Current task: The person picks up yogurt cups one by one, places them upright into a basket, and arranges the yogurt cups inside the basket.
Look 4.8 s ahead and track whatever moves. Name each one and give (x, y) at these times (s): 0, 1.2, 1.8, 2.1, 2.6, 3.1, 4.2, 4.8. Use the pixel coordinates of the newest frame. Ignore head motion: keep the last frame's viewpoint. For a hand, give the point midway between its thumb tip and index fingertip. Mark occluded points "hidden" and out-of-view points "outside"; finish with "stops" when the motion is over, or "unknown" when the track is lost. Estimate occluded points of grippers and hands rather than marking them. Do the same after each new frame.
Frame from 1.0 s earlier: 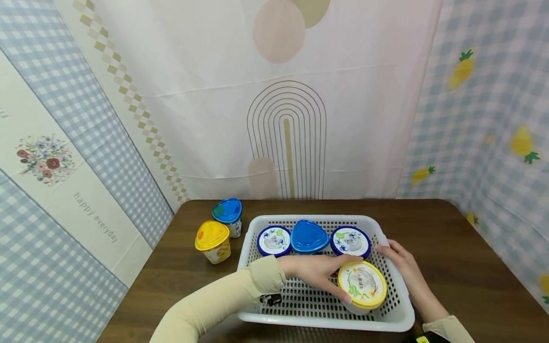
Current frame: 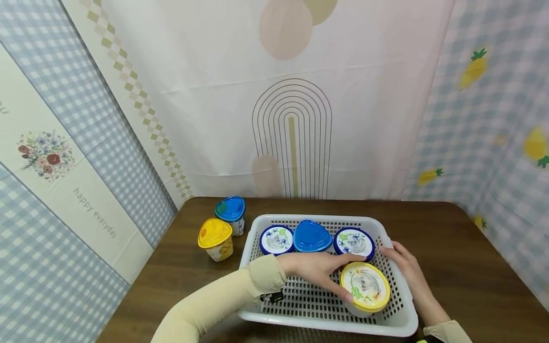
left hand: (359, 275) (247, 202) (208, 200) (203, 206) (205, 218) (206, 222) (211, 232) (211, 233)

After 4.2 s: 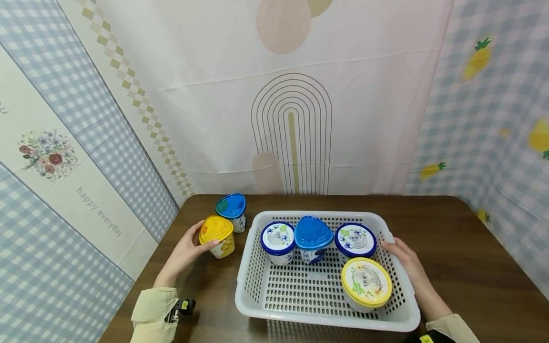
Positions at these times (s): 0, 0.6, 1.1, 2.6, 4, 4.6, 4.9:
yogurt cup with yellow triangular lid: (218, 236) (218, 237) (218, 237) (216, 219) (281, 253) (311, 274) (312, 276)
left hand: (211, 230) (212, 230) (212, 231) (207, 216) (277, 244) (309, 264) (312, 266)

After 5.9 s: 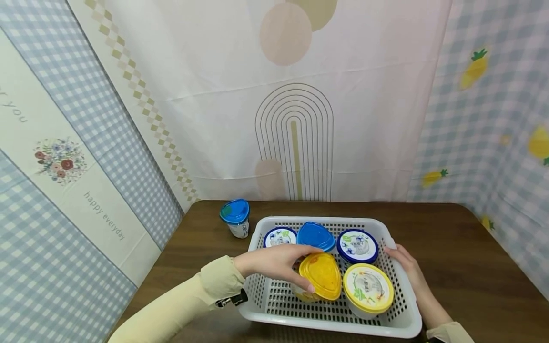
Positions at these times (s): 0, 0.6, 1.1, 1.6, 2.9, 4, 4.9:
left hand: (320, 269) (324, 275) (319, 272) (312, 271) (321, 273) (296, 215) (243, 196)

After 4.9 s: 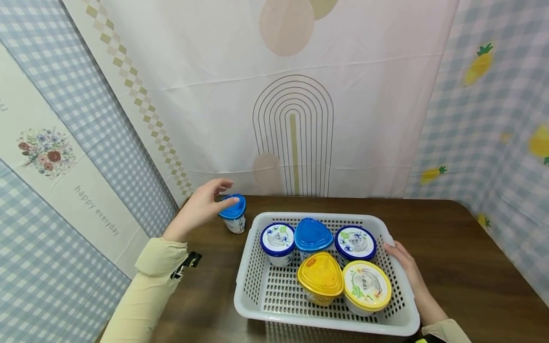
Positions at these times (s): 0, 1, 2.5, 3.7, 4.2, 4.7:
left hand: (239, 192) (231, 200) (231, 202) stops

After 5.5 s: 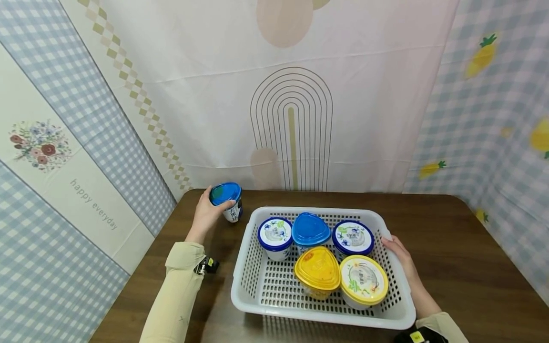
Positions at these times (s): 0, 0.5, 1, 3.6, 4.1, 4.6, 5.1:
yogurt cup with blue triangular lid: (227, 201) (227, 196) (229, 189) (261, 244) (262, 249) (263, 254) (266, 260)
left hand: (223, 193) (221, 187) (221, 182) (256, 231) (259, 237) (260, 242) (262, 250)

